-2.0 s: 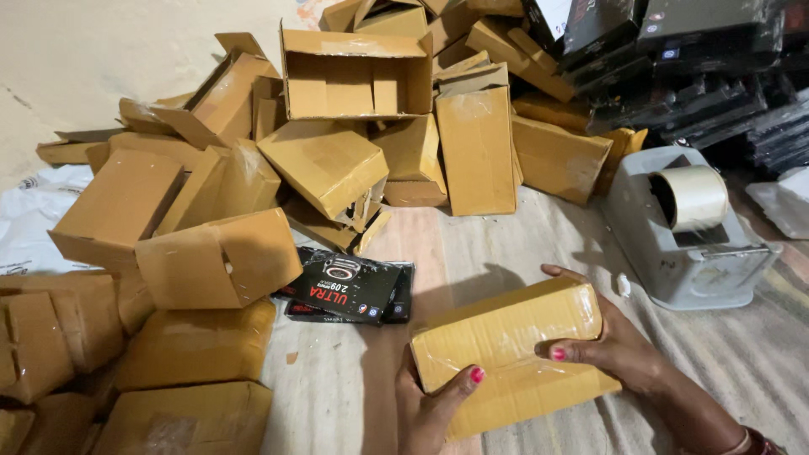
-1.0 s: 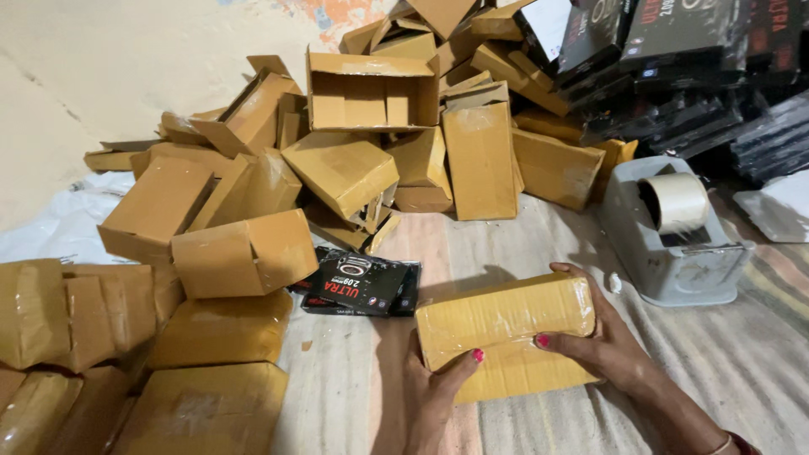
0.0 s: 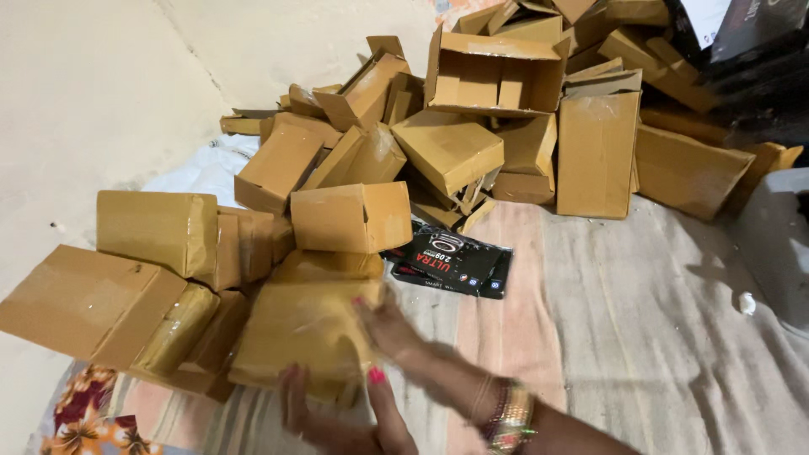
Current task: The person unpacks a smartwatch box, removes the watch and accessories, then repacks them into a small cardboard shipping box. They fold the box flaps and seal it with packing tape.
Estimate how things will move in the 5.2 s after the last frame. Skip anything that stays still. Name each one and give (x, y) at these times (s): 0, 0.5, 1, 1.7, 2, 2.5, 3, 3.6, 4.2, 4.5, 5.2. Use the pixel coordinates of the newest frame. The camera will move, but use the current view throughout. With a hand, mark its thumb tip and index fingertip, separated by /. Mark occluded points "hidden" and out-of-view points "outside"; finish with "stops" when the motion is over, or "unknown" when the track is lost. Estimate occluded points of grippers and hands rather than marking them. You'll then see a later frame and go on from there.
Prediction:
taped brown cardboard box: (307, 335) (282, 342) stops
black smartwatch box lid: (442, 257) (442, 257) (461, 263) (499, 273) (496, 269) (606, 196) (601, 208) (564, 271) (618, 257) (622, 236) (602, 230)
left hand: (372, 376)/(304, 379) (440, 323)/(405, 307) (492, 250)/(424, 242) (494, 259)/(437, 241) (488, 250)/(446, 240) (550, 210)/(534, 201) (551, 218)/(553, 208) (537, 225)/(563, 224) (594, 253)/(591, 245) (605, 239)/(605, 231) (583, 231)/(562, 211)
right hand: (343, 293)/(378, 271) (467, 280)/(462, 282) (549, 262)/(552, 255) (528, 294)/(536, 265) (519, 314)/(522, 243) (671, 220)/(605, 240) (682, 225)/(620, 234) (604, 290)/(557, 233) (661, 321)/(639, 259) (629, 246)/(639, 250) (619, 271)/(600, 223)

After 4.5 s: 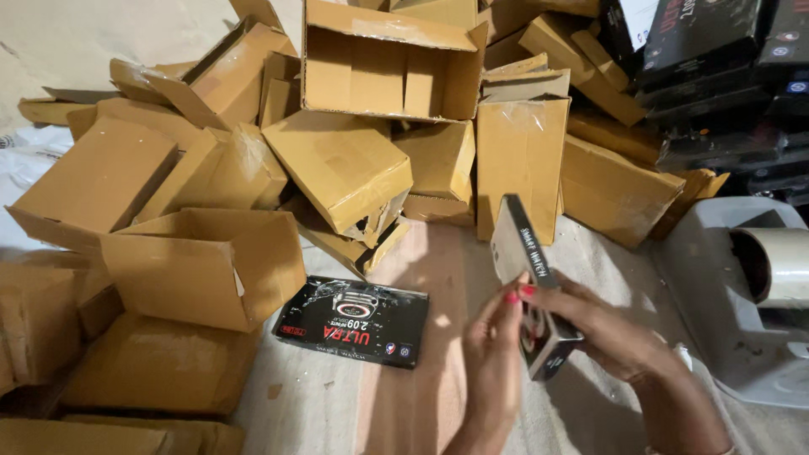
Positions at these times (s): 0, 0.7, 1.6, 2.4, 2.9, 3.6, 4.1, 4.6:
black smartwatch box lid: (536, 284) (514, 291) (551, 272) (617, 311) (594, 324) (643, 278) (569, 285) (511, 307)
white smartwatch box tray: (512, 272) hidden (483, 320) (478, 324) (456, 321) (457, 327) (461, 333) (476, 347)
smartwatch body: hidden hidden (431, 258) (423, 267) (393, 268) (398, 267) (406, 267) (427, 274)
black ribbed watch strap: hidden hidden (482, 342) (490, 347) (468, 345) (470, 352) (471, 356) (460, 368)
white paper leaflet: hidden hidden (539, 306) (564, 336) (582, 358) stops
left hand: (517, 300)/(518, 277) (491, 292)/(469, 252) (408, 274)/(444, 263) (412, 275)/(458, 258) (386, 272)/(427, 250) (391, 271)/(430, 253) (414, 271)/(450, 266) (439, 284)/(416, 254)
right hand: (543, 295)/(551, 283) (532, 346)/(512, 269) (562, 299)/(546, 262) (521, 347)/(521, 336) (583, 364)/(587, 269) (662, 258)/(604, 257) (610, 280)/(588, 252) (538, 368)/(522, 288)

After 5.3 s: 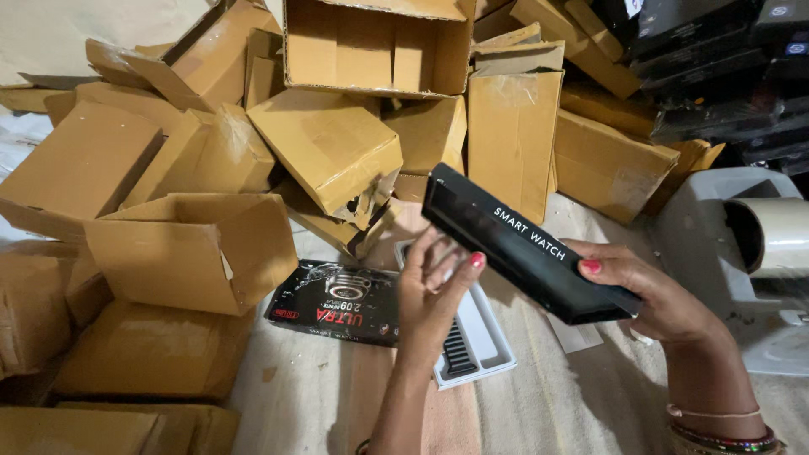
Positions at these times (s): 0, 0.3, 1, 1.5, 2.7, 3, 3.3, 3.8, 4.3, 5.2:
black smartwatch box lid: (528, 250) (518, 255) (514, 210) (489, 216) (458, 273) (577, 229) (557, 289) (559, 273) stops
white smartwatch box tray: (468, 322) (468, 322) (468, 322) (468, 322) (468, 322) (439, 299) (449, 301) (482, 338) (490, 352) (523, 358)
smartwatch body: (415, 251) (415, 251) (415, 251) (415, 251) (415, 251) (415, 251) (415, 251) (427, 290) (441, 310) (451, 312)
black ribbed watch strap: (456, 348) (456, 348) (456, 348) (456, 348) (456, 348) (456, 348) (456, 348) (482, 352) (497, 368) (529, 342)
left hand: (473, 262)/(445, 228) (476, 257)/(458, 238) (416, 251)/(388, 220) (408, 253)/(435, 216) (375, 235)/(362, 232) (406, 242)/(395, 235) (417, 270)/(392, 254) (434, 308)/(415, 278) (434, 301)/(425, 301) (462, 323)/(444, 294)
right hand: (591, 266)/(541, 263) (601, 244)/(569, 263) (559, 296)/(539, 222) (565, 249)/(520, 241) (559, 262)/(540, 284) (646, 244)/(608, 241) (581, 345)/(578, 259) (502, 314)/(498, 297) (504, 379)/(483, 339) (524, 332)/(503, 290)

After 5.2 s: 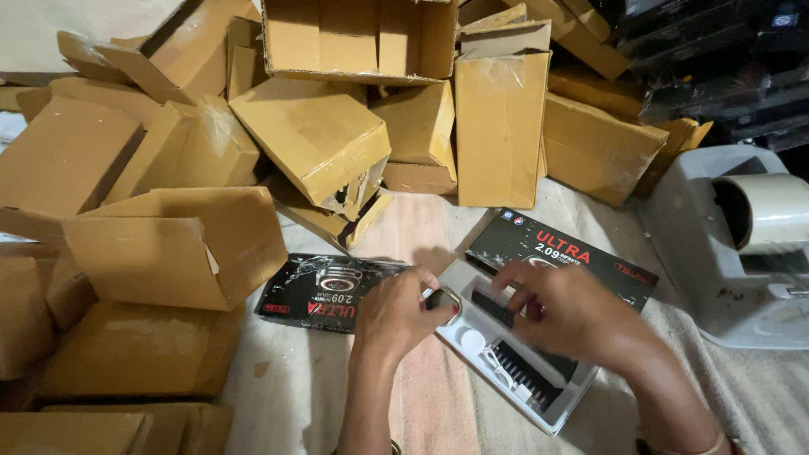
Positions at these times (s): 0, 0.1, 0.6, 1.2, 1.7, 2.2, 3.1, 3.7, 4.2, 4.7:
black smartwatch box lid: (562, 265) (562, 265) (562, 265) (546, 262) (549, 269) (549, 248) (563, 255) stops
white smartwatch box tray: (516, 348) (516, 346) (514, 343) (513, 349) (513, 349) (513, 349) (504, 360) (505, 358) (515, 352) (515, 352)
black ribbed watch strap: (521, 331) (556, 317) (527, 330) (539, 340) stops
black ribbed watch strap: (526, 375) (526, 375) (526, 375) (538, 385) (530, 385) (505, 302) hidden hidden hidden hidden
left hand: (454, 315)/(435, 287) (452, 306)/(435, 282) (458, 312)/(450, 307) (524, 378)/(498, 358) (528, 387)/(494, 359) (496, 310)/(490, 298) (449, 321)/(438, 291) (440, 290)/(441, 268) (430, 294)/(434, 283) (440, 305)/(438, 289)
right hand: (516, 322)/(494, 280) (537, 288)/(530, 248) (530, 315)/(527, 302) (541, 285)/(549, 268) (558, 313)/(559, 244) (569, 264)/(580, 224) (478, 322)/(466, 292) (470, 313)/(466, 285) (493, 296)/(493, 266) (535, 278)/(533, 249)

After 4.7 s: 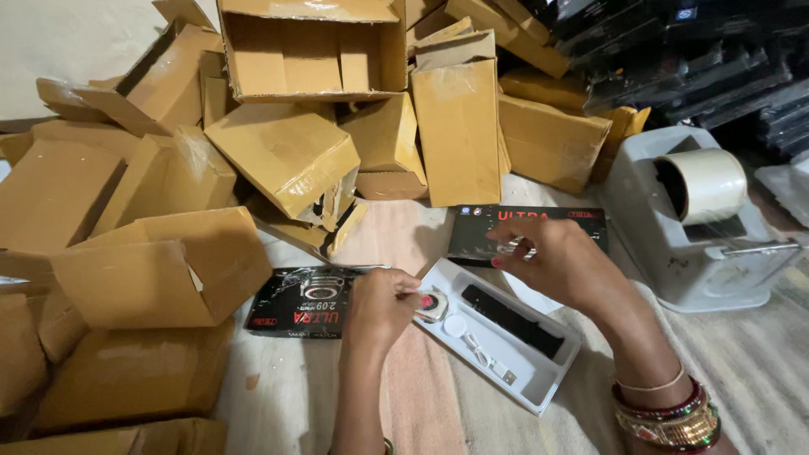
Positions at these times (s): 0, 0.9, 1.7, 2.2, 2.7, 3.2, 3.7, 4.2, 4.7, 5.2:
white smartwatch box tray: (496, 335) (502, 338) (490, 327) (490, 327) (505, 346) (480, 338) (485, 348) (488, 348) (496, 350) (495, 346)
strip of clear tape: hidden hidden (746, 261) (625, 270) (515, 278) (478, 292) (490, 305) (500, 314) (497, 313) (500, 320)
left hand: (420, 299)/(417, 284) (456, 276)/(449, 254) (704, 254)/(739, 185) (667, 288)/(675, 199) (472, 300)/(465, 278) (455, 278)/(453, 266) (465, 298)/(483, 288) stops
right hand: (500, 263)/(496, 236) (727, 224)/(754, 208) (777, 262)/(776, 262) outside (551, 289)/(553, 295) (494, 308)/(509, 305) (491, 314)/(510, 306) (510, 324)/(544, 281) (502, 330)/(510, 321) (532, 352)/(530, 326)

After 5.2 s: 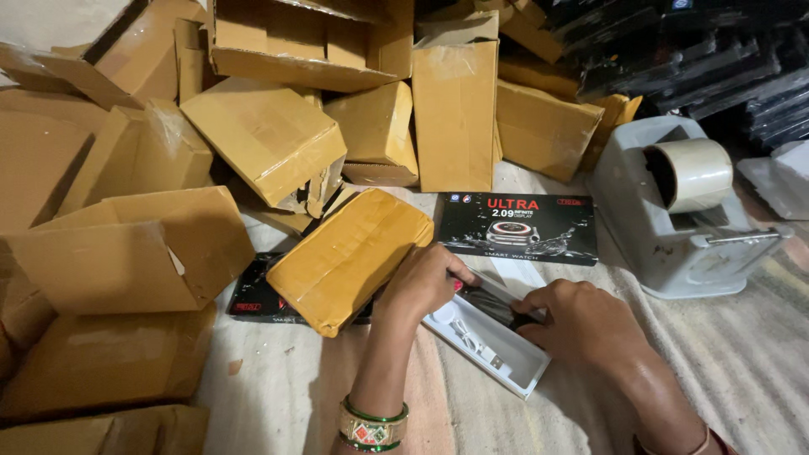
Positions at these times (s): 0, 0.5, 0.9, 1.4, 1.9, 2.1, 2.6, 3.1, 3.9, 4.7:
white smartwatch box tray: (487, 329) (484, 320) (484, 320) (484, 320) (484, 320) (484, 320) (484, 320) (484, 320) (480, 313) (480, 323)
strip of clear tape: hidden hidden hidden (727, 260) (747, 310) (754, 329) (429, 275) (433, 291) (442, 303) (450, 311)
left hand: (455, 281)/(473, 275) (479, 245)/(475, 224) (676, 238)/(726, 169) (712, 270)/(720, 194) (685, 282)/(715, 195) (542, 247)/(539, 213) (407, 256)/(415, 249) (426, 276)/(425, 273) (421, 288)/(427, 292) (439, 312)/(423, 281)
right hand: (521, 335)/(520, 309) (746, 228)/(778, 215) (726, 214)/(730, 213) (762, 272)/(752, 277) (763, 306)/(771, 314) (776, 304)/(777, 312) (449, 291)/(456, 296) (436, 296)/(450, 304) (519, 266)/(507, 266) (465, 326)/(465, 312)

